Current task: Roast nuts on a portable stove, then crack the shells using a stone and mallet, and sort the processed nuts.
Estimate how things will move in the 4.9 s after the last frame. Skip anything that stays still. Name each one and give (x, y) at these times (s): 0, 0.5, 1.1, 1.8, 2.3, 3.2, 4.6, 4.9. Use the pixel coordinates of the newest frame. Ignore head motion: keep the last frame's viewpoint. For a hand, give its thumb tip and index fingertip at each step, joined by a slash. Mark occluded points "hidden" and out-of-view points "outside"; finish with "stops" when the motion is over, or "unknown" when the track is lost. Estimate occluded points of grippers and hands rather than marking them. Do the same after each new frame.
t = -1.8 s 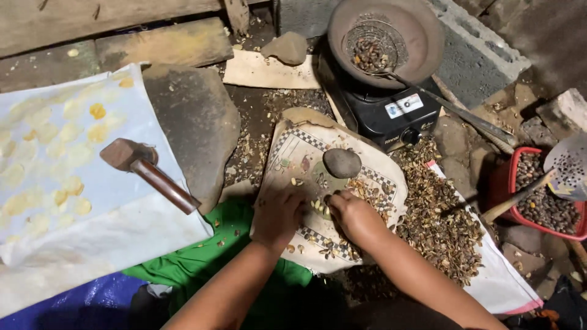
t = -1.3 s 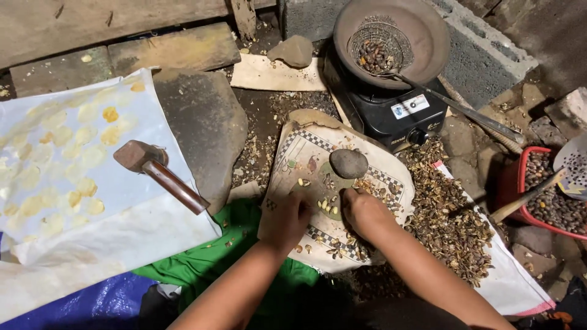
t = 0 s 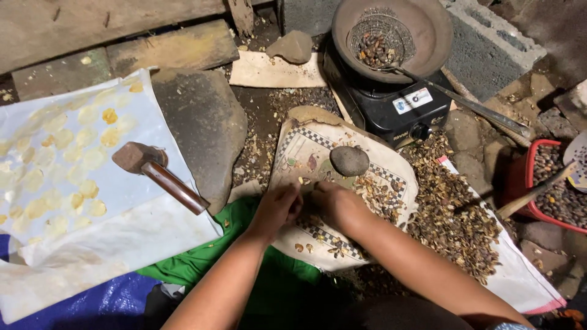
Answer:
handful of pale shelled kernels: (330, 208) (330, 208) (330, 208) (310, 191) (301, 183) (293, 203) (64, 156) (62, 159)
left hand: (297, 185)/(302, 205) (313, 201)/(316, 198) (320, 219)/(321, 214) (282, 170)/(296, 163) (302, 185)/(305, 179) (293, 183)/(300, 189) (79, 147)/(90, 143) (79, 163)/(84, 158)
right hand: (313, 210)/(314, 200) (357, 204)/(356, 201) (366, 202)/(364, 196) (344, 213)/(339, 209) (347, 209)/(336, 205) (332, 213)/(329, 207) (283, 111)/(288, 114) (283, 112)/(286, 118)

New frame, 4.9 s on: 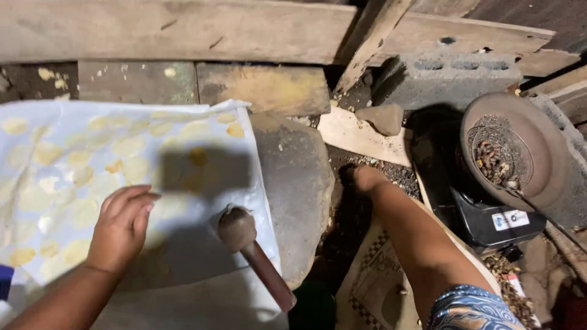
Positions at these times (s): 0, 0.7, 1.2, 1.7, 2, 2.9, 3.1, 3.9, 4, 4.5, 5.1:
square-headed mallet with brown handle: (254, 255) (254, 255) (254, 255) (254, 255) (254, 255) (262, 205) (259, 143) (241, 143) (235, 144) (244, 184) (231, 195)
handful of pale shelled kernels: (142, 208) (125, 208) (114, 208) stops
left hand: (152, 205)/(157, 198) (141, 227)/(117, 207) (145, 242)/(124, 215) (87, 220)/(77, 201) (98, 194)/(109, 177) (166, 175)/(172, 169) (225, 155)/(224, 141) (169, 185)/(175, 182) (204, 187)/(211, 180) (134, 203)/(112, 187) (154, 201)/(151, 198)
right hand: (359, 174)/(357, 178) (383, 199)/(380, 199) outside outside (392, 251)/(391, 245) (262, 213)/(282, 201) (253, 156)/(270, 141) (236, 151)/(261, 149) (227, 150)/(256, 145) (236, 192)/(265, 186) (226, 200)/(258, 188)

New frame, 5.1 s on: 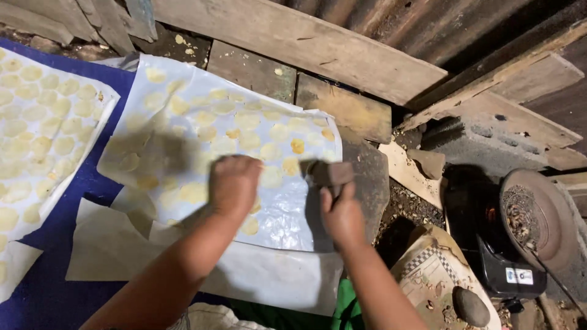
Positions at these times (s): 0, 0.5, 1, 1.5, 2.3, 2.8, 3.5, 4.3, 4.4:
square-headed mallet with brown handle: (336, 186) (328, 189) (337, 187) (348, 172) (313, 197) (308, 201) (308, 203) (303, 200) (309, 199)
left hand: (262, 172)/(263, 169) (286, 174)/(285, 165) (240, 175)/(240, 165) (289, 187)/(298, 178) (241, 183)/(237, 176) (262, 185)/(260, 174) (245, 187)/(243, 183) (234, 198)/(235, 190) (232, 198)/(234, 189)
right hand: (327, 189)/(346, 188) (326, 191)/(344, 191) (328, 189)/(345, 188) (332, 181)/(349, 182) (306, 201)/(321, 201) (308, 207)/(323, 208) (304, 205)/(322, 207) (292, 210)/(312, 209) (292, 213)/(313, 213)

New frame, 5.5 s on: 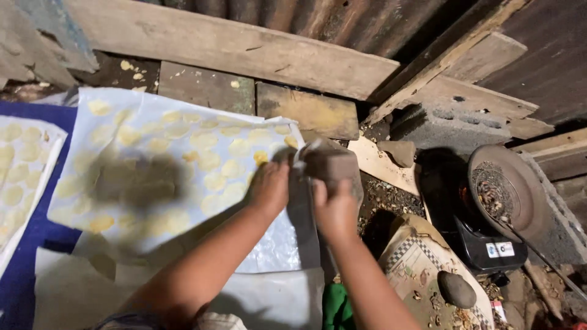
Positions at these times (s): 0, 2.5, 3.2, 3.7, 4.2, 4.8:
round grey stone: (457, 290) (457, 290) (457, 290) (457, 290) (457, 290) (456, 320)
square-headed mallet with brown handle: (330, 176) (310, 219) stops
handful of dark roasted nuts: hidden (501, 194) (481, 181) (521, 236) (481, 272) (438, 310)
right hand: (316, 184)/(331, 185) (541, 243)/(540, 242) (471, 181)/(471, 179) (507, 233)/(497, 229) (475, 312)/(482, 300) outside/(474, 313)

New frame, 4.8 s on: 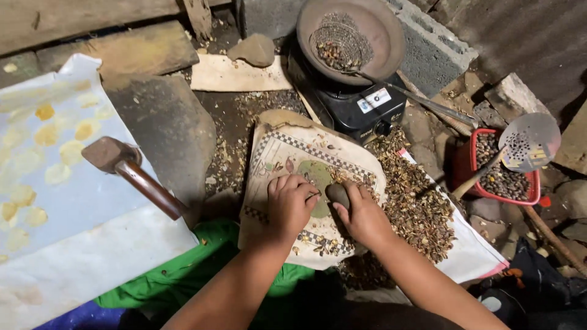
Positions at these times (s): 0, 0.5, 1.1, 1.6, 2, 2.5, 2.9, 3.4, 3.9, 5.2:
round grey stone: (338, 195) (332, 192) (311, 188) (324, 185) (323, 193) (318, 182) (318, 183) (317, 179) (318, 184) (294, 184)
handful of dark roasted nuts: (310, 195) hidden hidden hidden hidden (290, 186) (302, 194) (304, 204) stops
left hand: (316, 202)/(315, 195) (297, 195)/(299, 185) (296, 193)/(298, 179) (296, 195)/(296, 185) (304, 197)/(302, 190) (292, 194)/(290, 179) (303, 193)/(300, 186) (291, 197)/(292, 184) (299, 190)/(293, 187) (285, 201)/(281, 184)
right hand: (336, 204)/(342, 181) (330, 198)/(337, 181) (315, 201)/(312, 179) (324, 194)/(330, 178) (325, 205)/(323, 182) (319, 191)/(322, 172) (325, 203)/(325, 181) (318, 190)/(322, 171) (324, 200)/(319, 179) (301, 196)/(297, 174)

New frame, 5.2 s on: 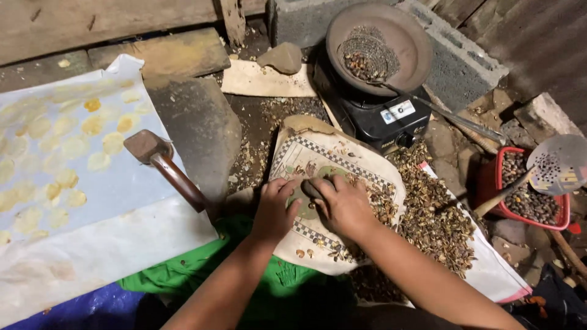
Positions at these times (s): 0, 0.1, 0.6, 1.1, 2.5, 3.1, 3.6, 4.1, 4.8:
round grey stone: (313, 188) (318, 185) (319, 176) (330, 185) (309, 182) (371, 188) (376, 190) stops
left hand: (303, 204)/(301, 187) (299, 201)/(299, 190) (296, 193)/(294, 190) (309, 196)/(306, 188) (312, 217)/(298, 192) (303, 213)/(310, 206) (320, 216)/(320, 214) (317, 224)/(325, 213) (305, 211)/(312, 211)
right hand: (320, 199)/(317, 178) (321, 196)/(318, 173) (326, 189)/(325, 170) (332, 199)/(333, 177) (314, 194)/(307, 173) (358, 207)/(360, 186) (340, 221)/(342, 215) (346, 219)/(341, 214) (332, 221)/(330, 212)

